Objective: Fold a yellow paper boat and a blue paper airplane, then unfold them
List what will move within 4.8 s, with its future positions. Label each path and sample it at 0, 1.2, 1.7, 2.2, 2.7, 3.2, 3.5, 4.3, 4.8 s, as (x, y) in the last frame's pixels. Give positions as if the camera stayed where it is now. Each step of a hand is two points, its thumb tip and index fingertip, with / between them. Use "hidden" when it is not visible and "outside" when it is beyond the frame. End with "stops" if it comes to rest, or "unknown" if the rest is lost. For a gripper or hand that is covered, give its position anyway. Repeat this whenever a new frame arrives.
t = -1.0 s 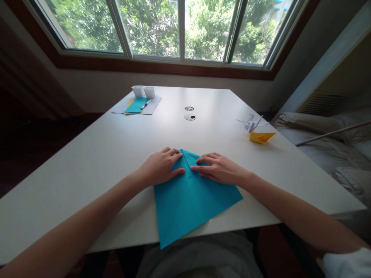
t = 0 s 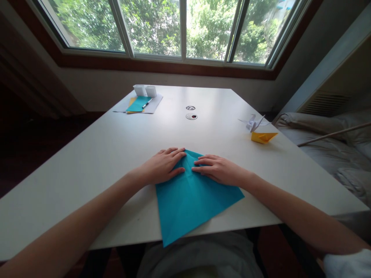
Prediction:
blue paper sheet (paper airplane): (192, 195) (192, 196) (193, 195) (193, 152) (193, 154) (196, 156) stops
left hand: (186, 170)/(188, 155) (184, 171)/(190, 155) (185, 169)/(190, 154) (185, 164)/(183, 164) (183, 168)/(187, 152) (189, 179)/(192, 158) (192, 180)/(194, 159) (194, 181)/(194, 158) unknown
right hand: (203, 174)/(192, 171) (196, 164)/(191, 153) (215, 162)/(215, 164) (209, 170)/(201, 164) (219, 169)/(204, 158) (207, 163)/(215, 168) (204, 162)/(208, 162) (202, 164)/(199, 162) (197, 176)/(197, 159)

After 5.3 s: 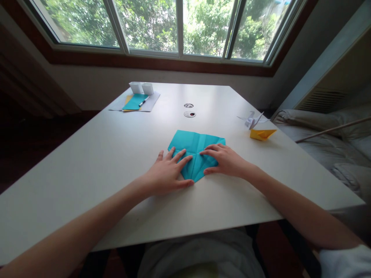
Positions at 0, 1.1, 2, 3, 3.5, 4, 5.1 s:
blue paper sheet (paper airplane): (195, 154) (201, 157) (202, 183) (200, 190) stops
right hand: (205, 173)/(200, 154) (210, 175)/(203, 175) (200, 183)/(190, 174) (211, 159)/(204, 155) (206, 179)/(198, 168) (207, 177)/(200, 173) (211, 167)/(201, 160)

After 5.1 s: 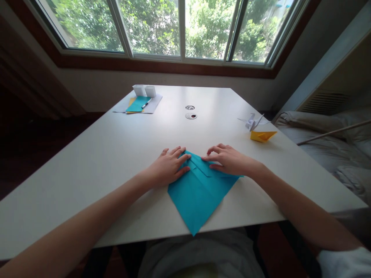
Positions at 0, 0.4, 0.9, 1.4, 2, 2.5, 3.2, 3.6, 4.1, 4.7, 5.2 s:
blue paper sheet (paper airplane): (199, 188) (196, 183) (193, 165) (199, 148) (203, 154) (205, 160) (198, 150) (198, 149) (197, 150) (210, 152) (218, 156)
left hand: (190, 168)/(191, 157) (186, 164)/(186, 155) (176, 156)/(177, 148) (184, 163)/(184, 161) (190, 176)/(196, 170) (195, 179)/(197, 175) (196, 178)/(195, 178) (192, 184)/(197, 179) (193, 184)/(197, 179) (199, 185)/(202, 182) (200, 188)/(205, 184)
right hand: (211, 167)/(201, 160) (222, 166)/(215, 165) (230, 153)/(229, 155) (210, 170)/(198, 159) (212, 168)/(207, 166) (208, 164)/(206, 158) (208, 167)/(199, 162) (208, 180)/(195, 166) (212, 154)/(208, 140) (210, 164)/(201, 146) (204, 169)/(195, 154)

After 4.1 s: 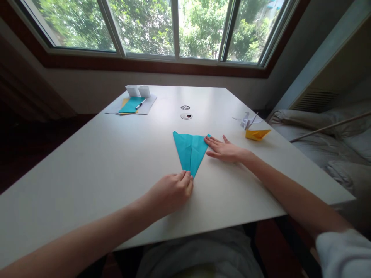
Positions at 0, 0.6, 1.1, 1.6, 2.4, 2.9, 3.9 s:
blue paper sheet (paper airplane): (191, 151) (204, 152) (212, 155) (212, 156) (200, 155) (205, 163) (202, 165)
left hand: (187, 185)/(192, 180) (193, 186)/(196, 183) (194, 189)/(200, 185) (194, 191)/(199, 186) (174, 169)/(178, 171) (178, 170)/(180, 171) (179, 170)/(182, 164)
right hand: (207, 154)/(202, 140) (205, 164)/(195, 146) (198, 170)/(190, 155) (209, 147)/(205, 135) (206, 166)/(196, 159) (202, 167)/(194, 162) (201, 167)/(194, 159)

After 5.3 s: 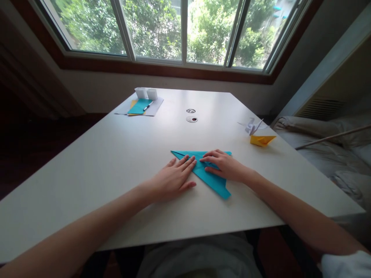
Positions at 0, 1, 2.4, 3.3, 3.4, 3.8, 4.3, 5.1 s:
blue paper sheet (paper airplane): (207, 168) (208, 168) (207, 169) (211, 172) (211, 170) (210, 172) (209, 161) (208, 156)
right hand: (206, 169)/(200, 162) (201, 167)/(195, 159) (208, 185)/(215, 152) (201, 162)/(200, 154) (200, 166)/(199, 156) (201, 167)/(199, 154) (201, 159)/(200, 152) (205, 164)/(200, 160)

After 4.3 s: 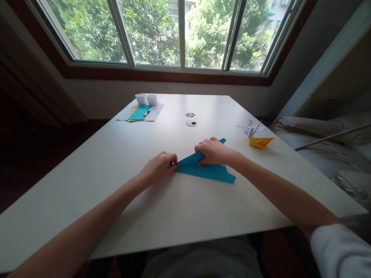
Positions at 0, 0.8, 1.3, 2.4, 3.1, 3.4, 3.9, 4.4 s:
blue paper sheet (paper airplane): (207, 164) (205, 159) (204, 154) (203, 154) (203, 153) (204, 153) (211, 159) (209, 161)
left hand: (177, 165)/(175, 166) (181, 171)/(186, 172) (183, 183)/(193, 176) (186, 192)/(193, 176) (186, 191)/(193, 176) (185, 191)/(193, 176) (187, 193)/(197, 180) (187, 190)/(195, 184)
right hand: (199, 163)/(198, 156) (202, 167)/(198, 164) (199, 178)/(198, 156) (198, 171)/(192, 155) (206, 152)/(204, 141) (211, 148)/(214, 137) (199, 171)/(192, 152) (208, 158)/(207, 145)

